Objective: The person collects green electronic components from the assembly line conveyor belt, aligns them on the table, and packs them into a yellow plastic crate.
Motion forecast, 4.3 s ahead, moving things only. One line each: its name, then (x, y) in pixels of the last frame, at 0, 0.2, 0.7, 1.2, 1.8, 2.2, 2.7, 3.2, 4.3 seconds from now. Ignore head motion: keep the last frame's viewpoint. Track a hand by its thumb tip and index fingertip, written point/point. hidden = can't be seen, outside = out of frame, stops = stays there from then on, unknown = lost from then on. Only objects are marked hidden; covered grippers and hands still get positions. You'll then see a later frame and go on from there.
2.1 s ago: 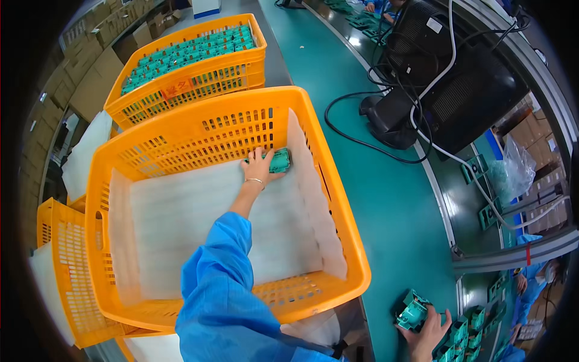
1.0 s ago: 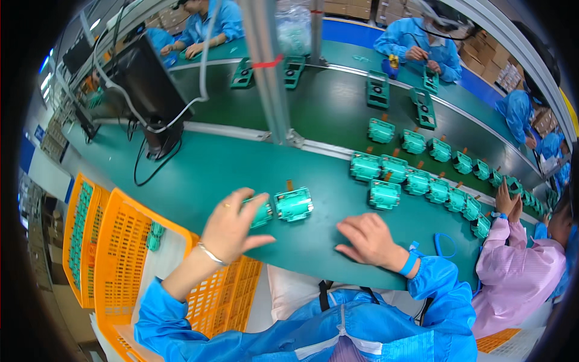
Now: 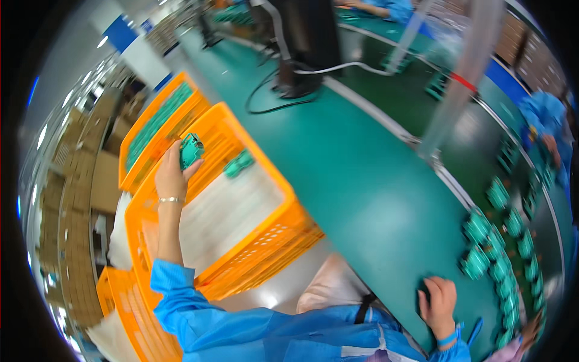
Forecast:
pair of green plastic components: (190, 151) (182, 187) (214, 184) (209, 192) hidden hidden hidden (214, 189) (214, 189)
green plastic component: (474, 263) (474, 263) (474, 263) (474, 263) (469, 256) (458, 278) (465, 280) stops
pair of green plastic components: (484, 235) (484, 235) (484, 235) (484, 235) (484, 235) (483, 232) (468, 219) (185, 160) (197, 210)
left hand: (200, 162)/(181, 142) (192, 195)/(177, 183) (225, 195)/(213, 181) (211, 186)/(207, 169) (440, 222)/(455, 218) (468, 247)/(492, 223) (444, 234)/(481, 203) (189, 169)/(180, 145) (205, 216)/(194, 197)
right hand: (421, 294)/(427, 281) (429, 292)/(434, 278) (430, 300)/(435, 284) (418, 286)/(423, 274) (448, 269)/(472, 248) (438, 287)/(457, 271) (437, 294)/(456, 279) (426, 306)/(437, 294) (446, 306)/(448, 292)

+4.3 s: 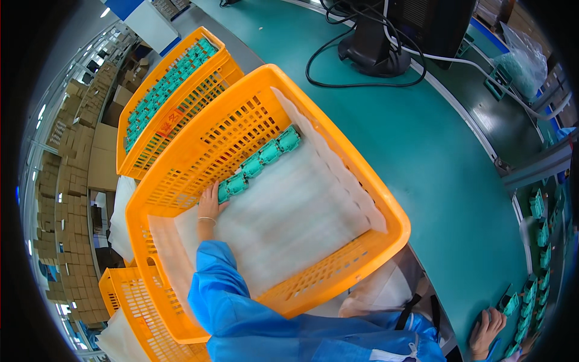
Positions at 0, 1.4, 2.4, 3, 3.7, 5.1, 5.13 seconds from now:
pair of green plastic components: (540, 220) (540, 220) (540, 220) (535, 210) (531, 291) (189, 217) (189, 218)
left hand: (228, 202)/(216, 180) (279, 158)/(277, 143) (513, 214)/(536, 188) (515, 220)/(535, 199) (505, 303)/(537, 287) (199, 225)/(189, 201) (199, 225)/(188, 202)
right hand: (481, 322)/(488, 311) (470, 321)/(478, 314) (492, 322)/(497, 315) (489, 324)/(495, 314) (473, 333)/(482, 328) (478, 309)/(484, 297) (477, 308)/(483, 297)

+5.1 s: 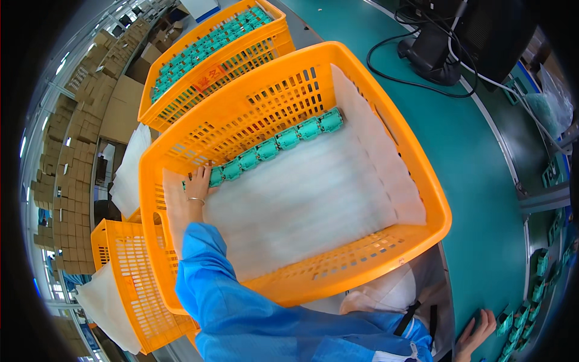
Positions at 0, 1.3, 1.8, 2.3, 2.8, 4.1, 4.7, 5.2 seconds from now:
left hand: (213, 190)/(207, 164) (198, 190)/(196, 172) (196, 180)/(195, 177) (191, 170)/(186, 170) (189, 172)/(184, 167) (293, 82)/(297, 72) (504, 277)/(520, 272) (526, 230)/(548, 223)
right hand: (477, 320)/(484, 311) (478, 324)/(487, 314) (477, 324)/(486, 314) (475, 324)/(483, 315) (467, 321)/(478, 314) (465, 331)/(475, 322) (478, 350)/(495, 348) (524, 313)/(545, 303)

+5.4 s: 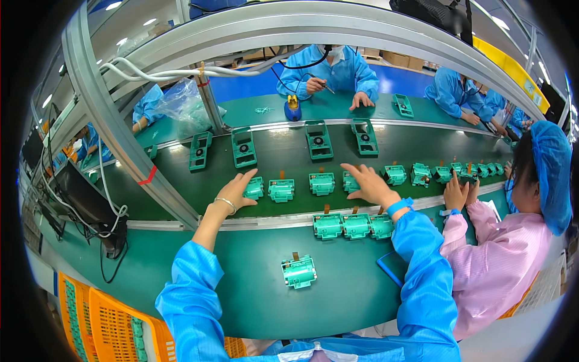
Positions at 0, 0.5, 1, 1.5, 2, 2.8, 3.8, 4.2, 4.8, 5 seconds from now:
pair of green plastic components: (268, 189) (269, 192) (269, 188) (224, 226) (107, 338) (154, 353) (157, 348) (157, 347) (155, 348) (153, 350)
pair of green plastic components: (337, 183) (326, 183) (321, 179) (338, 150) (164, 351) (147, 322) (155, 321) (153, 321) (152, 323) hidden
left hand: (253, 206)/(255, 169) (288, 210)/(275, 169) (289, 202)/(270, 177) (254, 244)/(228, 203) (125, 336)/(104, 327) (166, 349)/(152, 348) (169, 347)/(152, 344) (168, 346)/(152, 344) (167, 353)/(147, 346) (145, 353)/(128, 346)
right hand: (350, 198)/(342, 165) (318, 200)/(319, 160) (316, 198)/(319, 170) (349, 163)/(347, 134) (197, 351)/(146, 322) (155, 325)/(138, 320) (156, 312)/(146, 310) (154, 313)/(144, 311) (148, 316)/(143, 314) (144, 335)/(143, 333)

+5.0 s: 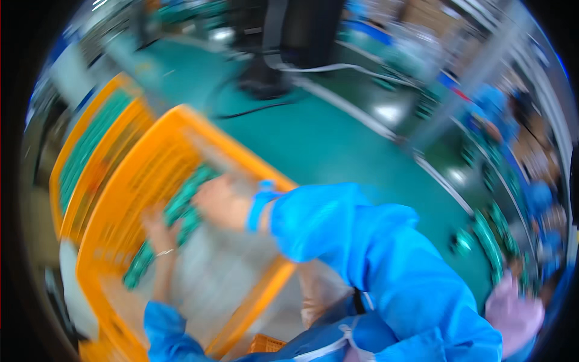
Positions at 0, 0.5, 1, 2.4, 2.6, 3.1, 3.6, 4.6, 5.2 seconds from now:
green plastic component: (462, 242) (462, 242) (457, 237) (405, 189) (179, 211) (150, 281) (157, 266) hidden hidden
green plastic component: (478, 224) (478, 224) (478, 224) (410, 181) (188, 198) (164, 264) (169, 250) hidden hidden
left hand: (174, 224)/(156, 206) (379, 221)/(401, 204) (443, 249)/(463, 236) (365, 206)/(376, 154) (192, 217)/(158, 185) (178, 273)/(157, 255) (182, 258)/(162, 241) (241, 174)/(249, 158) (477, 255)/(493, 240)
right hand: (209, 207)/(206, 203) (382, 307)/(387, 288) (441, 281)/(443, 276) (418, 285)/(425, 280) (415, 281)/(425, 278) (402, 265)/(413, 265) (403, 264)/(414, 265) (386, 275)/(390, 268) (407, 283)/(408, 271)

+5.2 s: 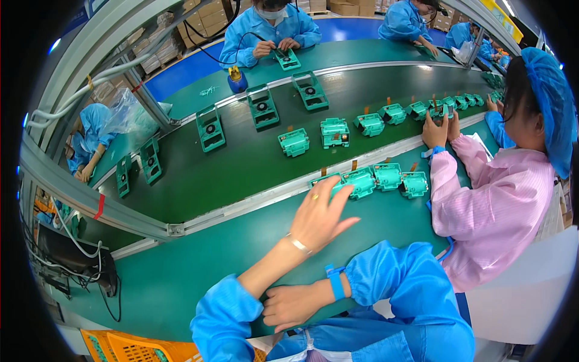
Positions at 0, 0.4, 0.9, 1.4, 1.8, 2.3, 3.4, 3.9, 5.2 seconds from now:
pair of green plastic components: (345, 186) (349, 185) (273, 216) (246, 235) (246, 235) outside outside outside outside
left hand: (348, 221)/(346, 188) (367, 200)/(358, 164) (302, 223)/(280, 193) (276, 240)/(248, 215) (276, 240)/(246, 213) outside/(134, 357) outside outside outside
right hand: (279, 331)/(273, 319) (283, 330)/(271, 324) (290, 326)/(291, 316) (292, 325)/(293, 317) (296, 324)/(296, 316) (299, 311)/(298, 306) (301, 298)/(305, 294) (302, 298)/(306, 294) (308, 297)/(312, 293)

